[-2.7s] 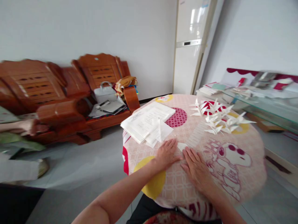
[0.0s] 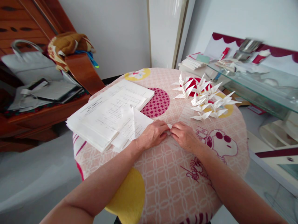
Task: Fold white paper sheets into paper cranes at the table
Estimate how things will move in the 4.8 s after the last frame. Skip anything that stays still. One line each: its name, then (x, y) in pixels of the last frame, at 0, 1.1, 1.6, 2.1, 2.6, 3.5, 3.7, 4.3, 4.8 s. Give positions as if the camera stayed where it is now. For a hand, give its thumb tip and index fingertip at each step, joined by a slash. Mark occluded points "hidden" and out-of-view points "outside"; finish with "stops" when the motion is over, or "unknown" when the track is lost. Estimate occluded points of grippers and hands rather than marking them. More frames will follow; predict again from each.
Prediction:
left hand: (165, 133)/(169, 132) (168, 133)/(166, 134) (168, 133)/(166, 135) (163, 131)/(165, 132) (164, 130)/(165, 131) (167, 130)/(169, 132) (166, 130)/(167, 132) (163, 128)/(164, 131) (165, 129)/(163, 131)

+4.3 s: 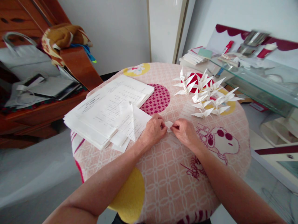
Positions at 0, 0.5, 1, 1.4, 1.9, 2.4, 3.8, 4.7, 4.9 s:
small folded white paper: (169, 126) (169, 125) (169, 126) (170, 126) (170, 127) (167, 121) (169, 134) (170, 131) (169, 131)
left hand: (163, 126)/(164, 129) (165, 126)/(163, 129) (163, 127)/(163, 126) (159, 127)/(165, 123) (164, 127)/(165, 116) (168, 121)/(164, 111) (166, 131)/(170, 132) (167, 136)/(169, 138) (166, 136)/(168, 137)
right hand: (173, 127)/(175, 132) (173, 127)/(173, 131) (175, 128)/(173, 130) (181, 126)/(178, 127) (172, 124)/(172, 124) (170, 122)/(172, 124) (173, 136)/(171, 140) (173, 135)/(170, 139) (172, 135)/(168, 138)

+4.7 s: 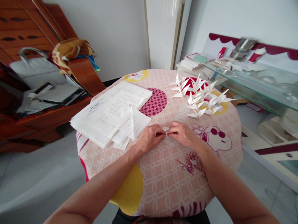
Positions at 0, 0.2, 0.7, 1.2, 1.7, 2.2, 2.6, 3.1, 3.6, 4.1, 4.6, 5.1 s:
left hand: (164, 135)/(166, 137) (163, 135)/(165, 137) (162, 135)/(164, 136) (162, 135)/(165, 136) (161, 133)/(162, 136) (161, 133)/(160, 136) (161, 133)/(160, 134) (162, 133)/(160, 132) (158, 134)/(161, 132) (157, 134)/(162, 130) (160, 134)/(161, 130) (164, 133)/(166, 131)
right hand: (169, 134)/(167, 138) (169, 135)/(165, 137) (169, 135)/(167, 137) (170, 133)/(169, 138) (171, 132)/(170, 136) (170, 132)/(170, 136) (170, 132)/(170, 136) (170, 132)/(169, 135) (173, 133)/(169, 134) (173, 133)/(168, 133) (169, 132)/(167, 127) (168, 134)/(168, 132)

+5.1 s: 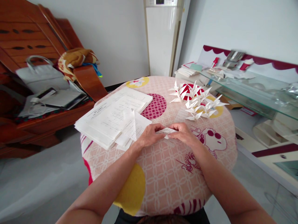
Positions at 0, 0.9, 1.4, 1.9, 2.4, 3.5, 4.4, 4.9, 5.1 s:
left hand: (165, 134)/(166, 133) (165, 138)/(164, 140) (164, 138)/(164, 141) (163, 137)/(164, 140) (164, 136)/(166, 138) (162, 135)/(161, 137) (161, 136)/(161, 136) (155, 137)/(162, 133) (154, 131)/(159, 124)
right hand: (168, 136)/(168, 134) (168, 137)/(169, 139) (169, 139)/(170, 144) (170, 137)/(170, 142) (170, 136)/(171, 141) (171, 136)/(170, 139) (175, 136)/(171, 138) (175, 136)/(171, 135) (173, 138)/(174, 139)

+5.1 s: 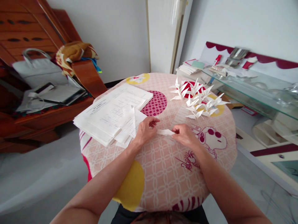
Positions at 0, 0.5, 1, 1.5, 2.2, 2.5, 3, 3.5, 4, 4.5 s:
small folded white paper: (166, 132) (165, 121) (165, 126) (163, 129) (164, 134) stops
left hand: (154, 128)/(159, 122) (166, 124)/(164, 128) (165, 125)/(161, 131) (163, 128)/(162, 130) (165, 130)/(166, 131) (161, 133)/(165, 134) (163, 138)/(164, 140) (163, 136)/(164, 137) stops
right hand: (173, 136)/(173, 137) (166, 130)/(167, 130) (164, 129)/(165, 134) (171, 129)/(165, 129) (168, 136)/(167, 140) (168, 136)/(167, 139) (168, 136)/(167, 140) (169, 134)/(169, 139) stops

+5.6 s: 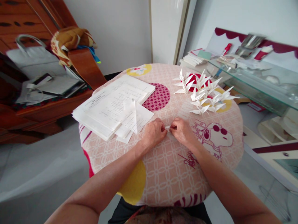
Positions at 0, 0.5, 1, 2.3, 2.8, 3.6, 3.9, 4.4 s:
small folded white paper: (168, 128) (169, 127) (168, 128) (173, 111) (171, 114) stops
left hand: (163, 129)/(163, 132) (164, 131)/(168, 132) (164, 133)/(168, 136) (174, 117)/(170, 111) (172, 115)/(170, 114) (167, 115)/(168, 114) (169, 114)/(167, 116) (170, 116)/(166, 117)
right hand: (172, 129)/(172, 132) (172, 129)/(171, 131) (174, 129)/(170, 130) (173, 116)/(175, 104) (171, 113)/(171, 115) (169, 114)/(170, 118) stops

